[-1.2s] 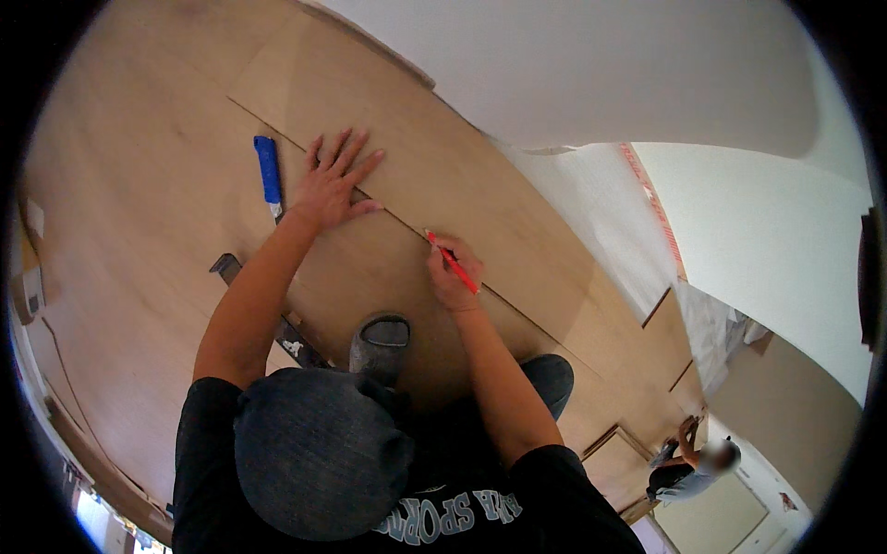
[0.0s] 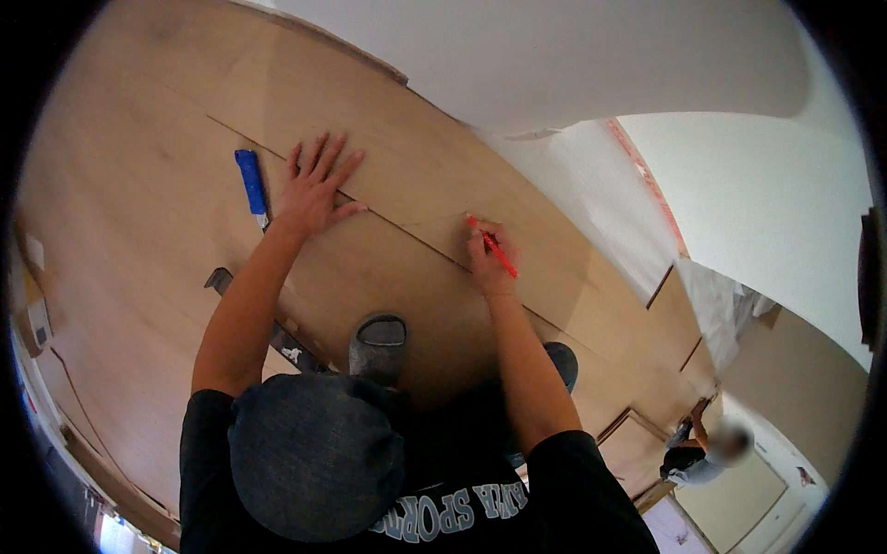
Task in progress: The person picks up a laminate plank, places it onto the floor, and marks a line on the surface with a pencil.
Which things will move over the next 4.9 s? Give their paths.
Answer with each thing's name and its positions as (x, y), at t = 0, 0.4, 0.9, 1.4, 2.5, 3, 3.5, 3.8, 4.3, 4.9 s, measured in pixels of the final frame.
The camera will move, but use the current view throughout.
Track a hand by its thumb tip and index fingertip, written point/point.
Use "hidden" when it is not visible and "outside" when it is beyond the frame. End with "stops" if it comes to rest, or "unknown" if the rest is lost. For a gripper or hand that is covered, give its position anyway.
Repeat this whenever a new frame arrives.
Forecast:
red pencil: (492, 247) (515, 239) (533, 228) (530, 223) (536, 217) (536, 236) (516, 256) stops
long laminate plank: (423, 187) (418, 183) (432, 184) (436, 182) (433, 182) (444, 189) (428, 213) (431, 217) (428, 215) (429, 210)
right hand: (476, 232)/(480, 228) (499, 223)/(502, 220) (516, 210)/(519, 207) (516, 207)/(521, 205) (527, 197)/(526, 199) (521, 231)/(546, 213) (496, 260)/(524, 236) (497, 259)/(526, 235) (496, 260)/(528, 233) (498, 259)/(530, 228)

